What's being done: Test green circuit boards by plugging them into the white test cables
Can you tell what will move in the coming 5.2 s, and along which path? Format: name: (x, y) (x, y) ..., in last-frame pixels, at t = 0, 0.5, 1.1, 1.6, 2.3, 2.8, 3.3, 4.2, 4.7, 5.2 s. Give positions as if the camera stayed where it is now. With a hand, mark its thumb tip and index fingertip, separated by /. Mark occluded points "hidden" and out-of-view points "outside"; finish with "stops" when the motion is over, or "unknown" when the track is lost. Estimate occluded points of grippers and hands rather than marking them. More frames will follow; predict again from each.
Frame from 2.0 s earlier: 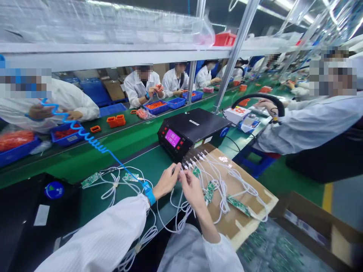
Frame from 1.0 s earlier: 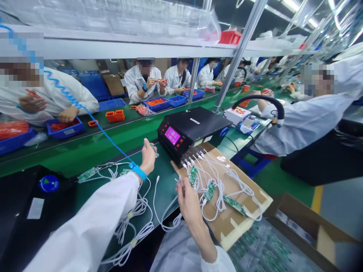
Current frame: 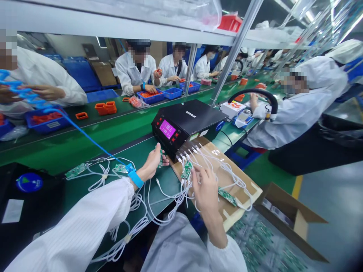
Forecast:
green circuit board: (161, 158) (184, 165) (193, 170) (188, 170) (172, 158) (168, 163) (164, 161) (210, 171) (205, 161) (208, 162)
green circuit board: (187, 172) (189, 164) hidden hidden hidden hidden hidden hidden hidden hidden
green circuit board: (206, 184) (206, 184) (206, 184) (206, 184) (206, 184) (206, 184) (206, 184) (231, 182) (225, 158) hidden
white test cable: (179, 200) (187, 191) (176, 207) (176, 207) (176, 207) (176, 207) (176, 207) hidden hidden hidden
white test cable: (214, 189) (214, 189) (214, 189) (214, 189) (214, 189) (214, 189) (214, 189) (212, 194) (214, 182) (201, 181)
left hand: (159, 141)/(164, 151) (197, 162)/(194, 168) (204, 165)/(200, 172) (197, 163)/(194, 172) (175, 149)/(179, 161) (161, 151)/(169, 163) (158, 144)/(165, 155) (225, 166)/(219, 178) (211, 151)/(211, 160) unknown
right hand: (192, 169)/(190, 168) (197, 168)/(193, 171) (204, 170)/(199, 177) (198, 174)/(191, 178) (183, 183)/(184, 188) (179, 185)/(177, 191) (169, 218)/(178, 176) (225, 173)/(219, 182) (205, 186)/(204, 195) (204, 195)/(203, 204)

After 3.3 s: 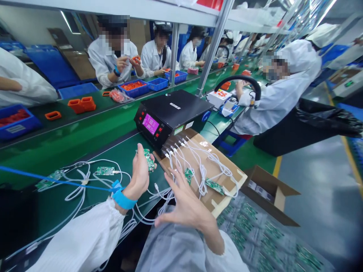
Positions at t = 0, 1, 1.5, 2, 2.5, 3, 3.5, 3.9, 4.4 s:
green circuit board: (148, 159) (196, 164) (191, 155) (194, 156) (197, 156) (207, 161) (211, 159) (204, 152) (202, 143)
green circuit board: (188, 175) (208, 180) (199, 157) hidden hidden hidden hidden hidden hidden
green circuit board: (214, 186) (214, 186) (214, 186) (214, 186) (215, 184) (216, 170) (215, 165) (203, 153) (200, 144)
white test cable: (202, 181) (200, 188) (202, 175) (189, 175) (203, 186) stops
white test cable: (225, 170) (225, 170) (225, 170) (225, 170) (225, 170) (223, 176) (221, 174) (221, 170) (219, 164)
left hand: (140, 142)/(150, 153) (211, 159)/(206, 171) (196, 145)/(197, 154) unknown
right hand: (156, 218)/(164, 173) (211, 165)/(206, 175) (191, 181)/(192, 190) (192, 189)/(191, 199) (213, 191)/(207, 180) (223, 157)/(221, 166) (222, 156)/(220, 167) (229, 166)/(229, 178) (206, 190)/(206, 184)

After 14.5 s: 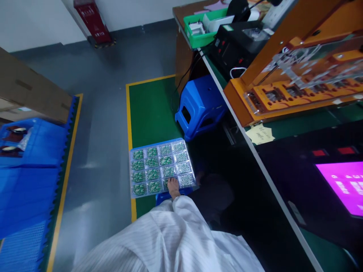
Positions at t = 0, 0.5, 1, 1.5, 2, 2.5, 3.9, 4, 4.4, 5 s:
right hand: (164, 183)/(167, 179) (165, 181)/(167, 182) outside/(249, 263) outside outside unknown

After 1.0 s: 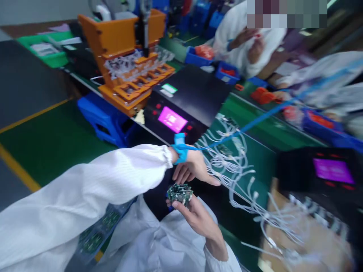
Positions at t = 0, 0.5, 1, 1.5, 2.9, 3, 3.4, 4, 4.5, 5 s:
stack of green circuit boards: (180, 194) (257, 214) (262, 222) (326, 229) hidden hidden (272, 149) (272, 152) (272, 151) (265, 150)
white test cable: hidden hidden hidden hidden (244, 187) (244, 187) (245, 188) (243, 189) (242, 189) (231, 188)
left hand: (224, 170)/(211, 170) (273, 219)/(262, 211) (317, 211)/(295, 198) (358, 252)/(319, 235) unknown
right hand: (173, 203)/(169, 198) (254, 216)/(243, 202) (269, 235)/(263, 219) unknown

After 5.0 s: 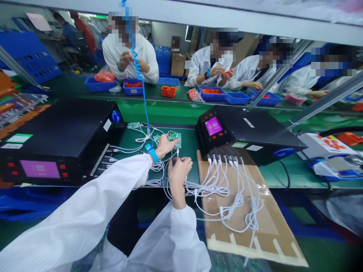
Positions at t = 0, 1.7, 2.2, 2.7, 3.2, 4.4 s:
stack of green circuit boards: (172, 138) (175, 138) (176, 139) (185, 147) stops
left hand: (180, 140)/(176, 140) (182, 142)/(179, 140) (182, 141)/(180, 137) (189, 148)/(192, 144) (190, 149)/(194, 144) (189, 150)/(195, 145)
right hand: (173, 159)/(173, 161) (170, 162)/(169, 162) (186, 153)/(186, 151) (197, 146)/(197, 145) (197, 147)/(195, 146) (196, 145)/(194, 146)

